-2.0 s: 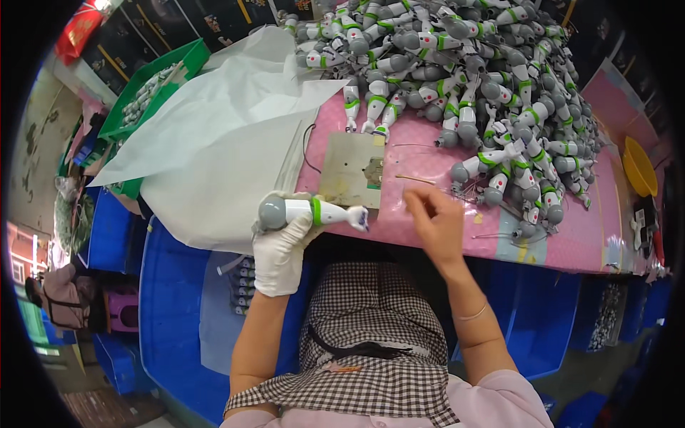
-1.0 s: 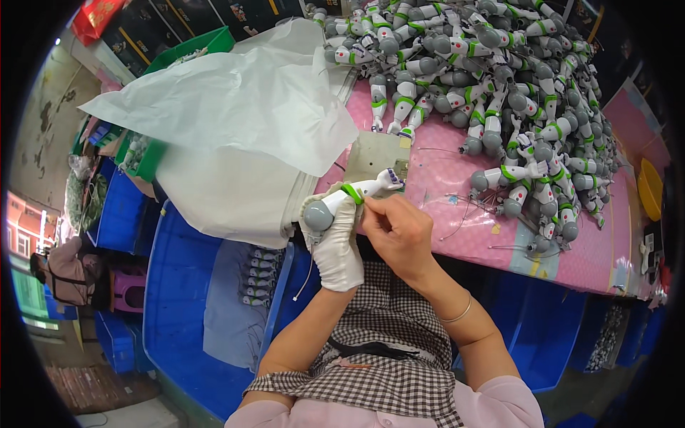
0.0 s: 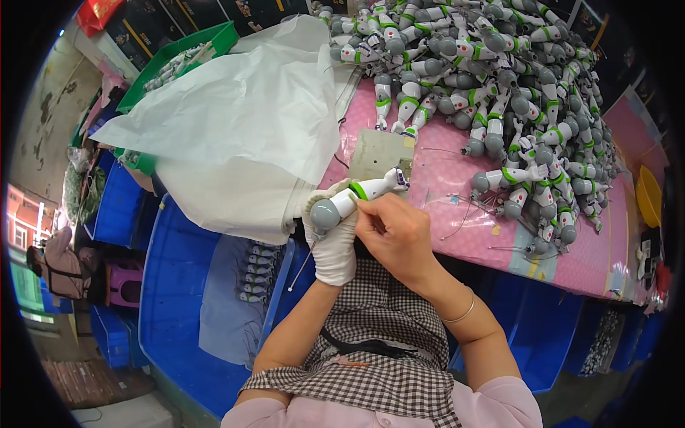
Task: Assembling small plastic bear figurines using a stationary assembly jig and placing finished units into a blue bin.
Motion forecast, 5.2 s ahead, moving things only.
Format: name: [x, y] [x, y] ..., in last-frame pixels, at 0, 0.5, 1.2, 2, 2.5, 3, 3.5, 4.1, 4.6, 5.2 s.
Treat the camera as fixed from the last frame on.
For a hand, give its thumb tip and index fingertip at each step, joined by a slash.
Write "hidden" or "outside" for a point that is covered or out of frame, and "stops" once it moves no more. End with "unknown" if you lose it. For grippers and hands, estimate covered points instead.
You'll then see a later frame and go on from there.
white and green toy arm: [358, 193] [342, 193] [366, 225] [369, 239] [373, 219] [277, 245] [258, 304] [255, 304] stops
white and green toy arm: [505, 177] [505, 177] [505, 177] [505, 177] [505, 177] [518, 168] [526, 162] [465, 170] [333, 208] [350, 226]
thin wooden stick: [356, 201] [433, 166] [434, 183] stops
left hand: [359, 207]/[331, 194] [335, 203]/[314, 175] [338, 180]/[393, 181] [393, 236]/[389, 232] [383, 204]/[389, 201] [286, 238]/[285, 226] [241, 294]/[242, 298] [237, 288]/[229, 288] [313, 178]/[325, 159] [313, 178]/[365, 182]
right hand: [360, 217]/[361, 211] [436, 179]/[435, 172] [452, 159]/[438, 152] [418, 179]/[415, 185] [413, 177]/[412, 189] [467, 156]/[467, 144] [544, 174]/[531, 148] [476, 198]/[493, 161] [384, 229]/[367, 213] [404, 239]/[394, 223]

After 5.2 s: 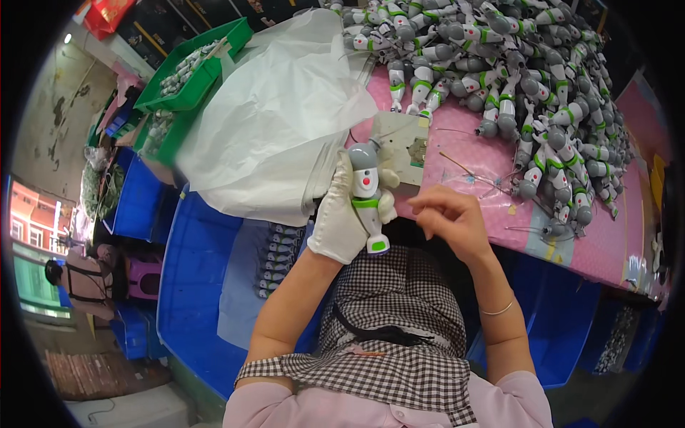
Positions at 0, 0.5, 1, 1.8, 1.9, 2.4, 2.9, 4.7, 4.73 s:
white and green toy arm: [366, 200] [385, 230] [392, 212] [392, 194] [390, 194] [389, 195] [364, 205] [265, 304] [265, 304]
white and green toy arm: [506, 105] [506, 105] [506, 105] [506, 105] [506, 105] [506, 105] [506, 105] [352, 181] [351, 179]
left hand: [330, 157]/[380, 160] [356, 181]/[411, 202] [411, 211]/[404, 208] [408, 187]/[407, 180] [406, 186]/[407, 180] [403, 186]/[406, 181] [374, 201]/[375, 187] [319, 165]/[327, 153] [313, 160]/[322, 147]
right hand: [419, 215]/[409, 200] [458, 151]/[444, 144] [432, 160]/[428, 158] [431, 162]/[430, 161] [430, 162]/[430, 162] [425, 160]/[430, 164] [442, 163]/[440, 164] [358, 196]/[352, 176] [373, 194]/[364, 180]

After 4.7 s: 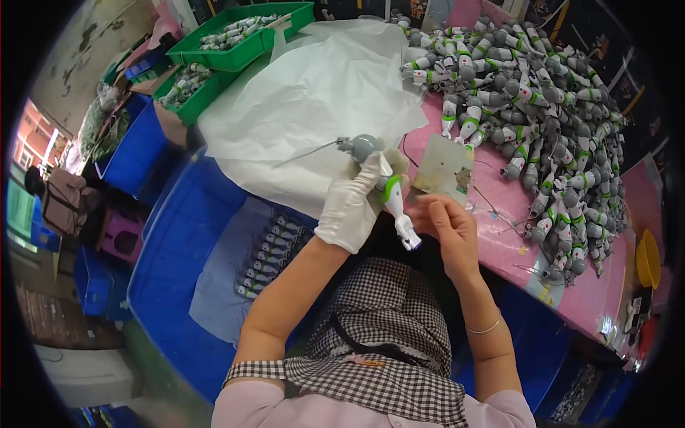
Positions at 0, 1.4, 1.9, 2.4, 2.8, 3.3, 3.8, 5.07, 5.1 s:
white and green toy arm: [389, 189] [397, 207] [401, 205] [406, 183] [405, 183] [407, 183] [401, 196] [408, 205] [406, 203]
thin wooden stick: [485, 199] [485, 199] [485, 199] [450, 188] [444, 186] [436, 184] [477, 190] [435, 233] [439, 222]
left hand: [384, 161]/[387, 151] [426, 206]/[417, 193] [389, 179]/[398, 163] [400, 176]/[396, 170] [402, 178]/[402, 172] [402, 177]/[402, 169] [368, 164]/[406, 153] [408, 171]/[421, 177] [407, 170]/[421, 176]
right hand: [426, 209]/[415, 194] [416, 261]/[418, 243] [464, 226]/[463, 216] [455, 197]/[460, 189] [435, 196]/[439, 190] [435, 195]/[438, 190] [481, 202]/[477, 198] [446, 233]/[446, 229] [455, 231]/[456, 227]

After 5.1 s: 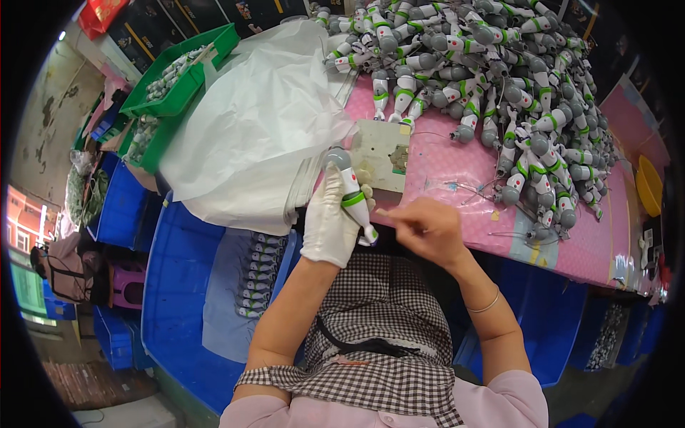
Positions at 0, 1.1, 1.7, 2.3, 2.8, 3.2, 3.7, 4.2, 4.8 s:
white and green toy arm: [352, 197] [381, 236] [375, 205] [378, 205] [379, 204] [378, 207] [376, 204] [312, 228] [261, 333]
white and green toy arm: [471, 113] [471, 113] [471, 113] [471, 113] [471, 113] [471, 113] [471, 113] [465, 115] [439, 131]
thin wooden stick: [380, 212] hidden hidden hidden hidden hidden hidden [443, 168] [443, 168]
left hand: [330, 168]/[352, 167] [402, 240]/[393, 225] [387, 192]/[391, 191] [391, 192]/[395, 189] [394, 191]/[396, 185] [392, 191]/[394, 188] [386, 184]/[393, 193] [316, 218]/[320, 210] [247, 327]/[248, 331]
right hand: [403, 216]/[400, 212] [423, 168]/[417, 166] [416, 169]/[421, 175] [417, 167]/[423, 173] [417, 161]/[421, 169] [416, 163]/[421, 173] [416, 168]/[421, 176] [475, 121]/[461, 112] [499, 95]/[497, 78]

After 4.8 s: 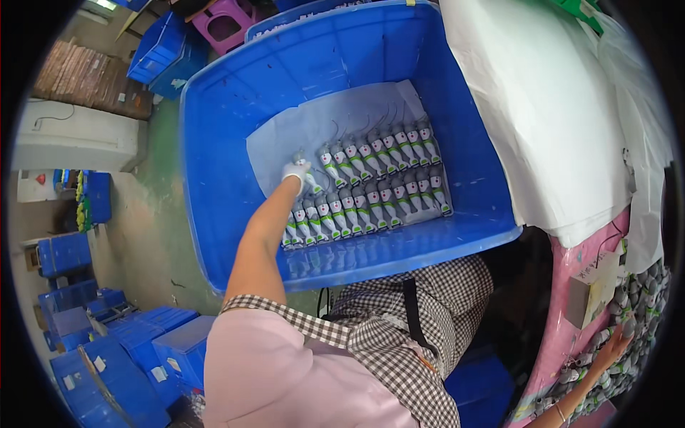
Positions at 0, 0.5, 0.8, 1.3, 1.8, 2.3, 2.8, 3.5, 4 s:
white and green toy arm: [608, 316] [604, 315] [599, 295] [607, 291] [601, 305] [569, 325] [565, 340] [582, 329] [549, 230]
left hand: [307, 161]/[302, 163] [321, 129]/[311, 125] [571, 224]/[562, 229] [621, 268]/[622, 253] [614, 235]/[610, 261] [593, 265]/[581, 292] [565, 338]/[561, 327] [583, 319]/[579, 312] [541, 214]/[533, 195]
right hand: [619, 330]/[628, 323] [586, 320]/[615, 313] [591, 309]/[584, 278] [579, 318]/[584, 289] [537, 317]/[565, 312] [608, 323]/[610, 303] [593, 321]/[591, 314] [589, 313]/[585, 315] [625, 274]/[631, 275]

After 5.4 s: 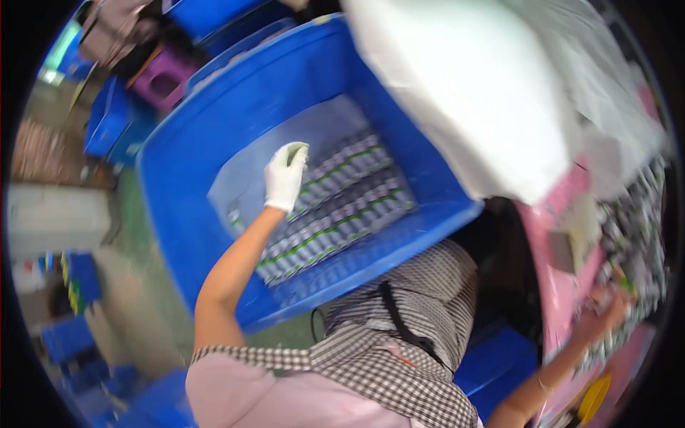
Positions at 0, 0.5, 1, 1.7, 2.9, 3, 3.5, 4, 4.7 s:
white and green toy arm: [622, 284] [526, 206] [531, 241] [518, 290] [559, 265] [560, 265] [321, 163] [258, 223] hidden
white and green toy arm: [604, 219] [604, 219] [604, 219] [604, 219] [604, 219] [604, 219] [606, 214] [608, 210] [605, 254]
left hand: [296, 158]/[293, 151] [526, 178]/[528, 166] [533, 183]/[548, 203] [537, 254]/[528, 272] [570, 258]/[563, 255] [571, 259]/[563, 255] [339, 154]/[331, 149] [257, 211]/[251, 216] [304, 127]/[295, 114]
right hand: [609, 289]/[619, 279] [541, 262]/[526, 228] [511, 288]/[524, 278] [583, 274]/[580, 257] [572, 252]/[569, 255] [575, 251]/[571, 254] [579, 176]/[585, 164] [609, 205]/[607, 204] [600, 278]/[604, 255]

